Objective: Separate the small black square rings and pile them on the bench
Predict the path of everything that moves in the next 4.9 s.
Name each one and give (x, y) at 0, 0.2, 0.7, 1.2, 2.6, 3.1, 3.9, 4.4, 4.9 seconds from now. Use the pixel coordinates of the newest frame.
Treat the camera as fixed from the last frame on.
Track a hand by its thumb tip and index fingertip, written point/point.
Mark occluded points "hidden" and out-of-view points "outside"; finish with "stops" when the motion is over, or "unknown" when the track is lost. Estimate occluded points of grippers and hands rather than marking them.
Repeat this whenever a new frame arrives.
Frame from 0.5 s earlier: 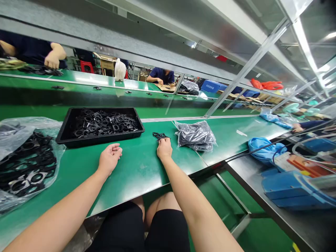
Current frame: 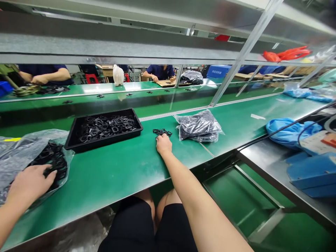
small black square ring: hidden hidden hidden hidden (129, 140) (127, 143) (122, 146) (122, 147) (122, 149)
left hand: (59, 170)/(54, 172) (56, 174)/(48, 176) (45, 166)/(42, 170) unknown
right hand: (158, 139)/(157, 140) (157, 139)/(156, 139) (155, 141)/(155, 138) (155, 141)/(155, 140) (131, 140)/(130, 139) (127, 143)/(128, 142) (122, 145)/(124, 143) (122, 147)/(125, 141) (121, 148)/(123, 142)

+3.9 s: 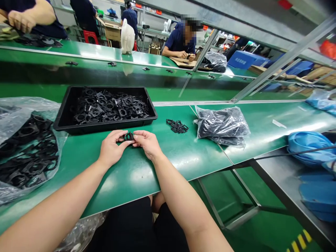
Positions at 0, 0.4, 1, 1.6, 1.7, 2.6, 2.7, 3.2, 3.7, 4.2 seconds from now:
left hand: (131, 141)/(129, 132) (129, 142)/(128, 134) (130, 144)/(131, 136) (126, 138)/(124, 133) (126, 137)/(124, 136) (127, 137)/(126, 140) (127, 137)/(126, 141) (126, 138)/(125, 136) (123, 136)/(121, 132) (128, 139)/(129, 142)
right hand: (132, 136)/(134, 134) (132, 139)/(135, 131) (130, 141)/(133, 133) (130, 140)/(132, 134) (129, 140)/(131, 134) (128, 141)/(131, 136) (129, 142)/(131, 136) (128, 143)/(129, 137) (130, 139)/(131, 137) (132, 134)/(134, 136)

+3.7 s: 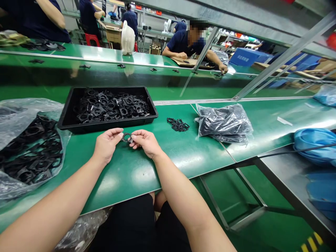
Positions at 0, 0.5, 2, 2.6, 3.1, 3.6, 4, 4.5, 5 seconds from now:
left hand: (125, 134)/(123, 130) (129, 137)/(130, 140) (130, 138)/(128, 130) (131, 139)/(129, 132) (131, 140)/(129, 133) (129, 138)/(124, 135) (130, 138)/(130, 132) stops

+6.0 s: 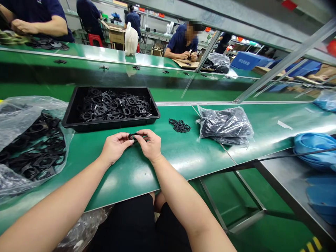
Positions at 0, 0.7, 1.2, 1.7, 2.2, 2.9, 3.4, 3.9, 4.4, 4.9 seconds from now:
small black square ring: hidden hidden hidden hidden hidden (139, 138) (145, 132) (146, 132) (140, 133) (138, 136)
black plastic piece with round hole: hidden hidden hidden hidden hidden hidden hidden (52, 124) (128, 136) (132, 137)
left hand: (135, 141)/(132, 136) (126, 138)/(129, 137) (131, 136)/(129, 129) (132, 139)/(130, 137) (125, 130)/(124, 128) (128, 136)/(128, 132) (74, 137)/(70, 133) (64, 126)/(64, 120) (137, 137)/(133, 129) (137, 139)/(134, 130)
right hand: (136, 136)/(137, 134) (133, 135)/(135, 135) (135, 136)/(138, 130) (133, 138)/(135, 137) (133, 131)/(138, 132) (134, 137)/(136, 136) (141, 130)/(143, 131) (142, 131)/(142, 129) (141, 133)/(141, 129) (137, 135)/(139, 133)

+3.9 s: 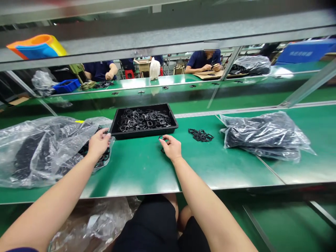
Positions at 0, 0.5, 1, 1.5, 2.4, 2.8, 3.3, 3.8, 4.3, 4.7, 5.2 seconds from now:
small black square ring: (165, 140) (160, 141) (158, 143) stops
black plastic piece with round hole: (106, 133) (150, 142) (154, 143) stops
left hand: (111, 134)/(111, 131) (157, 143)/(154, 137) (157, 145)/(155, 139) (157, 146)/(156, 140) (158, 147)/(156, 140) (158, 147)/(156, 141) (158, 147)/(156, 139) (154, 142)/(154, 142) (154, 141)/(153, 142) (153, 139)/(155, 143) (155, 142)/(152, 141)
right hand: (161, 139)/(161, 138) (160, 140)/(161, 138) (157, 142)/(159, 141) (159, 141)/(160, 140) (157, 144)/(158, 140) stops

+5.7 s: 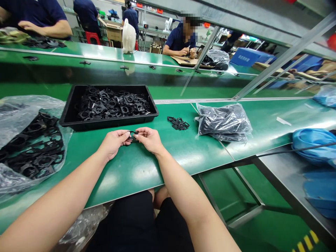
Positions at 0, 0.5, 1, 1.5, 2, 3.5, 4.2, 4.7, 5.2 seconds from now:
right hand: (134, 136)/(135, 132) (134, 136)/(136, 132) (134, 138)/(136, 133) (134, 137)/(136, 134) (138, 129)/(139, 134) (134, 135)/(134, 136) stops

